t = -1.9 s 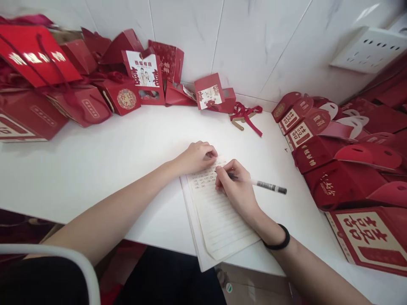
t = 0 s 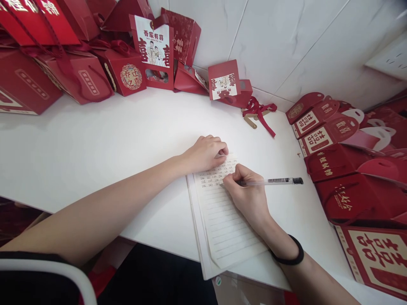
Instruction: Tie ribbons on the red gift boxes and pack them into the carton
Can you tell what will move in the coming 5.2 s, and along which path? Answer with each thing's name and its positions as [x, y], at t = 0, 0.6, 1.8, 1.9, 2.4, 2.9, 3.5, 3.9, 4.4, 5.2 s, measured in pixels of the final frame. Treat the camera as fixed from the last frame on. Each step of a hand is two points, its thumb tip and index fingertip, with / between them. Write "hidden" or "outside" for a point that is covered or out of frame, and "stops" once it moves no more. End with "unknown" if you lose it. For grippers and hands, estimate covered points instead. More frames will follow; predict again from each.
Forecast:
black and clear pen: [267, 181] [297, 168] [283, 166] [285, 165] [283, 205] hidden hidden hidden [236, 302] [244, 288]
bright red square gift box with ribbon: [39, 20] [39, 20] [39, 20] [38, 3] [170, 193] [156, 208] [167, 212] [169, 211] [170, 209] [172, 210]
left hand: [225, 157]/[225, 158] [219, 145]/[222, 146] outside [24, 14]/outside [128, 262]/[118, 161] [61, 244]/[91, 233] [162, 225]/[156, 230] [163, 219]/[155, 225] [165, 222]/[167, 216] [168, 221]/[165, 220]
right hand: [230, 178]/[246, 185] [268, 145]/[268, 161] [261, 148]/[256, 159] [263, 147]/[255, 156] [274, 165]/[269, 164] unknown

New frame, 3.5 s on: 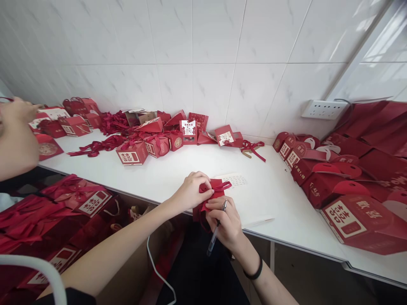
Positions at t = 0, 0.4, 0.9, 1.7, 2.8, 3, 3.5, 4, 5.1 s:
black and clear pen: [216, 230] [210, 241] [241, 204] [243, 200] [247, 229] [247, 230] [250, 241] [249, 198] [247, 212]
left hand: [212, 191]/[210, 193] [212, 190]/[209, 193] [213, 190]/[212, 190] [214, 189]/[212, 191] [217, 194]/[217, 194] [216, 195]/[217, 195] [216, 195]/[218, 195] [202, 189]/[209, 182] [205, 187]/[205, 185]
right hand: [211, 209]/[207, 218] [203, 220]/[202, 231] [225, 188]/[229, 188] [224, 186]/[231, 190] [231, 205]/[241, 209] [228, 206]/[239, 211] [230, 214]/[242, 220] [233, 182]/[239, 186] [231, 195]/[234, 186]

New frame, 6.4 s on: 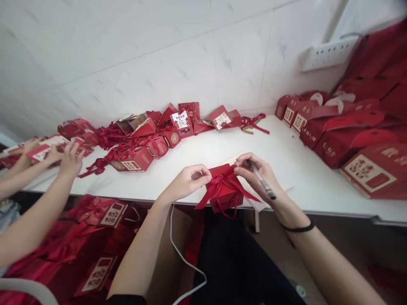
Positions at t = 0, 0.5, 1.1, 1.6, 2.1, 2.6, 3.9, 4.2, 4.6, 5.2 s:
black and clear pen: [261, 180] [277, 161] [312, 164] stops
bright red square gift box with ribbon: [224, 188] [226, 187] [232, 181] [232, 187] [230, 186] [230, 186] [221, 176] [219, 177] [218, 179] [221, 172]
left hand: [211, 178]/[211, 181] [212, 178]/[210, 181] [220, 179]/[217, 182] [221, 186]/[213, 187] [223, 184]/[223, 186] [225, 177]/[221, 181] [217, 176]/[216, 181] [217, 182]/[215, 185] [210, 172]/[206, 186] [221, 173]/[220, 172]
right hand: [232, 169]/[237, 166] [266, 154]/[269, 149] [220, 203]/[219, 196] [229, 200]/[225, 201] [229, 185]/[224, 186] [228, 184]/[226, 183] [222, 182]/[221, 183] [221, 186]/[216, 183] [216, 196]/[216, 193] [214, 187]/[212, 189]

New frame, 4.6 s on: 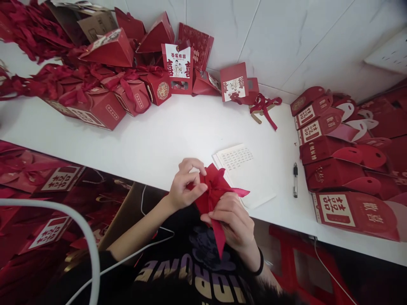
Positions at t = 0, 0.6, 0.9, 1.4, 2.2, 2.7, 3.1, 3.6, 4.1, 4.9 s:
bright red square gift box with ribbon: [213, 191] [217, 179] [217, 179] [215, 178] [216, 179] [215, 180] [215, 180] [215, 180] [215, 181] [218, 182]
left hand: [206, 180]/[194, 189] [216, 177]/[215, 175] [217, 176]/[215, 176] [218, 177]/[217, 177] [218, 176]/[218, 176] [216, 176]/[216, 178] [214, 175]/[215, 181] [213, 175]/[216, 184] [218, 177]/[218, 183] [228, 174]/[220, 175]
right hand: [206, 212]/[208, 215] [205, 198]/[203, 204] [198, 205]/[199, 213] [230, 175]/[227, 172] [229, 172]/[232, 180] [226, 173]/[228, 180] [226, 174]/[223, 181] [227, 173]/[226, 183] [221, 175]/[224, 187] [226, 200]/[229, 206]

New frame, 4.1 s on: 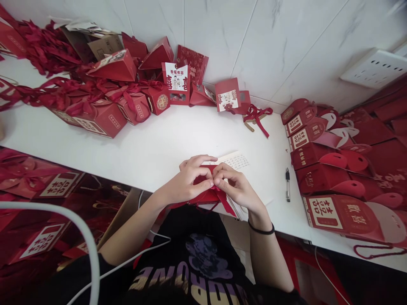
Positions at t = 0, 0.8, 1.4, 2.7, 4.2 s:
left hand: [212, 181]/[212, 188] [221, 179]/[214, 180] [196, 180]/[193, 182] [194, 175]/[197, 173] [193, 169]/[191, 174]
right hand: [214, 179]/[217, 191] [219, 203]/[222, 209] [223, 174]/[225, 187] [226, 174]/[227, 189] [224, 175]/[224, 188]

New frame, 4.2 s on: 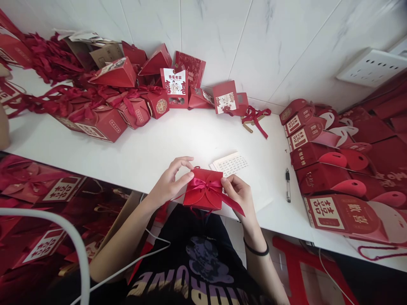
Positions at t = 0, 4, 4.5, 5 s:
black and clear pen: [287, 185] [287, 185] [287, 185] [287, 175]
bright red square gift box with ribbon: [204, 190] outside hidden hidden
left hand: [191, 172]/[190, 176] outside unknown

